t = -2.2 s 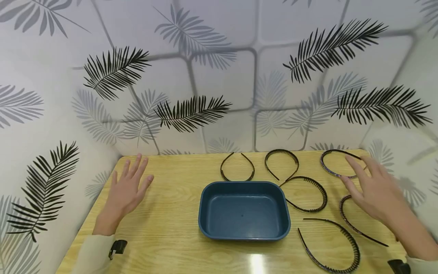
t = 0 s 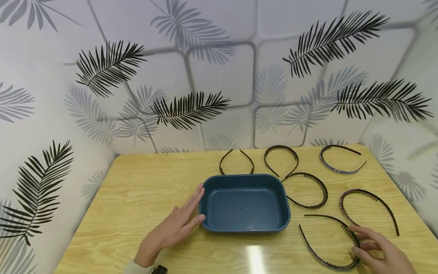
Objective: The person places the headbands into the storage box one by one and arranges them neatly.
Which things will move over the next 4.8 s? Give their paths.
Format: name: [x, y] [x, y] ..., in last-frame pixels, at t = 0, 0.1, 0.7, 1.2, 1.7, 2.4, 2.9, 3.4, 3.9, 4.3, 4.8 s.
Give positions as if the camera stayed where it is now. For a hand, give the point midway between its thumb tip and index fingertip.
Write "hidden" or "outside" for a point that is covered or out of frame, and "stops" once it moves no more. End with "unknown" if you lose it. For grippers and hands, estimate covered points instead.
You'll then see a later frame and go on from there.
black toothed headband: [332, 242] [330, 242] [329, 243] [336, 232] [318, 214] [290, 196] [273, 190] [260, 186] [246, 190] [238, 194] [233, 200]
right hand: [339, 228] [336, 230] [337, 233] [346, 221] [331, 202] [304, 186] [288, 178] [274, 175] [260, 177] [253, 180] [247, 184]

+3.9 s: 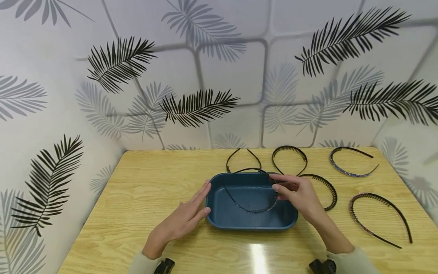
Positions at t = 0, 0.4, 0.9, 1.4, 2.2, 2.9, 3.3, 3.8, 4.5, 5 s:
black toothed headband: [253, 190] [245, 194] [240, 200] [237, 204] [237, 206] stops
right hand: [268, 178] [260, 180] [254, 184] [251, 187] [252, 191] [252, 190] [254, 185] [266, 187] [296, 181] [317, 176]

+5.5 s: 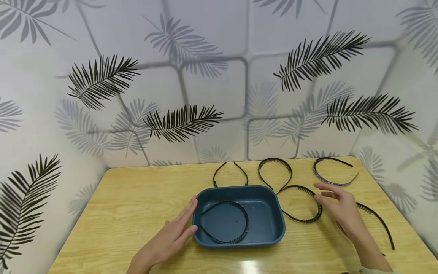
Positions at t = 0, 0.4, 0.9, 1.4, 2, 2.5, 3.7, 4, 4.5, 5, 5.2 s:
black toothed headband: [300, 204] [300, 204] [300, 204] [299, 204] [300, 202] [301, 198] [306, 185] [299, 185] [291, 185] [284, 185] [277, 184]
dark headband with pinkish decoration: [364, 226] [364, 226] [364, 226] [365, 219] [358, 218] stops
right hand: [308, 185] [306, 189] [304, 192] [304, 195] [308, 194] [313, 190] [318, 179] [313, 179] [304, 178] [298, 179] [292, 177]

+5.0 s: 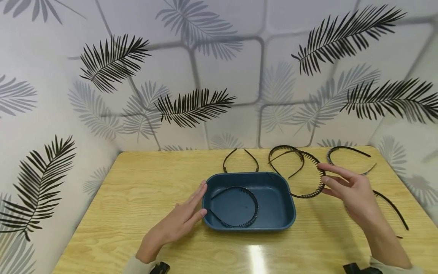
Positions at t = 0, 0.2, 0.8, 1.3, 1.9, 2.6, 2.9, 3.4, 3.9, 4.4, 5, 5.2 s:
black toothed headband: [298, 174] [291, 173] [266, 166] [251, 174] [242, 184] [236, 194] [234, 196] [234, 201] stops
right hand: [313, 169] [306, 167] [283, 161] [268, 167] [260, 176] [254, 183] [252, 186] [251, 189] [251, 192] stops

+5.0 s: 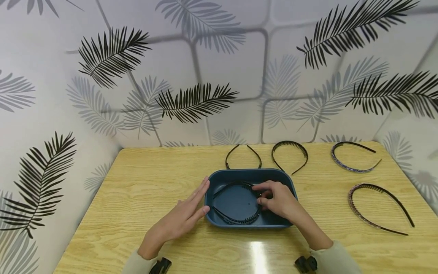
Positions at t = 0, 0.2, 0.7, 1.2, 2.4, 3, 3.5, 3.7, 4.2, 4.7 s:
right hand: [254, 191] [253, 191] [253, 191] [254, 186] [308, 171] [348, 167] [362, 171] [363, 174] [366, 183] [364, 186]

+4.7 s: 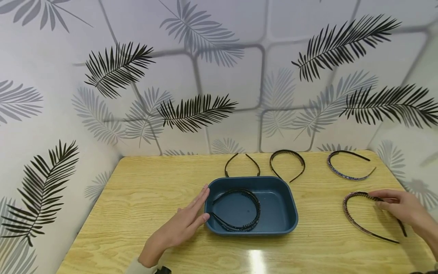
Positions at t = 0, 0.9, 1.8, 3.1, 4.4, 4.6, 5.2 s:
dark headband with pinkish decoration: [374, 216] [358, 213] [344, 201] [321, 186] [290, 179] [284, 179] [263, 177]
right hand: [360, 193] [357, 198] [353, 189] [331, 178] [302, 168] [297, 168] [277, 166]

